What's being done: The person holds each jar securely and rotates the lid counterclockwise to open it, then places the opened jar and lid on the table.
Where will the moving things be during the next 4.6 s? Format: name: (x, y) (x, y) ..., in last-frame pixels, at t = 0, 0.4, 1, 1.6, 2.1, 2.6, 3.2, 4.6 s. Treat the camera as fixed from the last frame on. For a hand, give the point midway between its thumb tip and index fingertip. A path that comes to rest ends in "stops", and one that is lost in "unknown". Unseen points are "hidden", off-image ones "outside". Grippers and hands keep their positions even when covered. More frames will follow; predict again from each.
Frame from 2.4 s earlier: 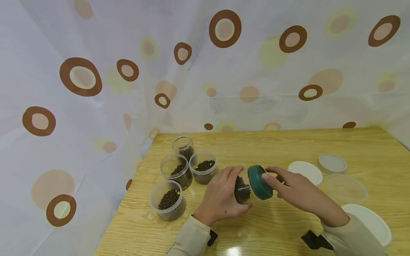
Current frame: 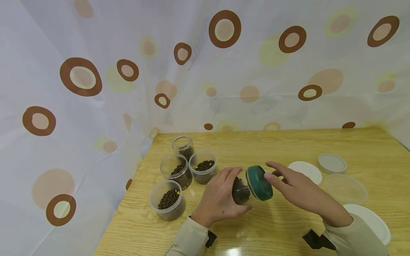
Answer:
right hand: (266, 168) (263, 175) (260, 180) (260, 179) (266, 169) (264, 175) (260, 182) (268, 171)

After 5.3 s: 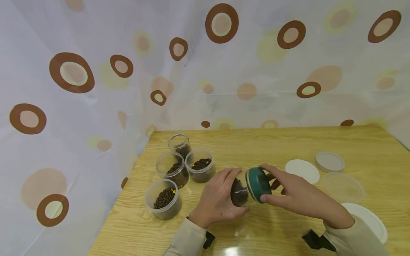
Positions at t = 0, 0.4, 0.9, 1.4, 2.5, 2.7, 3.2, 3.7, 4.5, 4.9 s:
clear jar of dark beans: (240, 190) (240, 190) (239, 190) (239, 190) (238, 191) (238, 192) (240, 194) (239, 190) (210, 187) (202, 186)
dark green screw lid: (259, 184) (259, 184) (259, 185) (258, 185) (258, 184) (258, 184) (255, 186) (262, 183) (266, 186) (271, 189)
left hand: (249, 186) (248, 186) (248, 187) (248, 186) (247, 187) (246, 187) (246, 187) (242, 186) (214, 183) (204, 181)
right hand: (260, 178) (261, 180) (261, 179) (262, 175) (256, 179) (256, 179) (254, 181) (260, 178) (264, 180) (269, 183)

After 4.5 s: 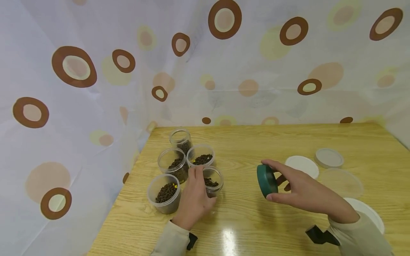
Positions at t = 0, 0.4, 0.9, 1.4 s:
clear jar of dark beans: (211, 183) (203, 182) stops
dark green screw lid: (267, 181) (272, 184) (286, 193) (301, 195)
left hand: (215, 179) (206, 177) (203, 174) (215, 170)
right hand: (265, 175) (270, 178) (284, 189) (300, 191)

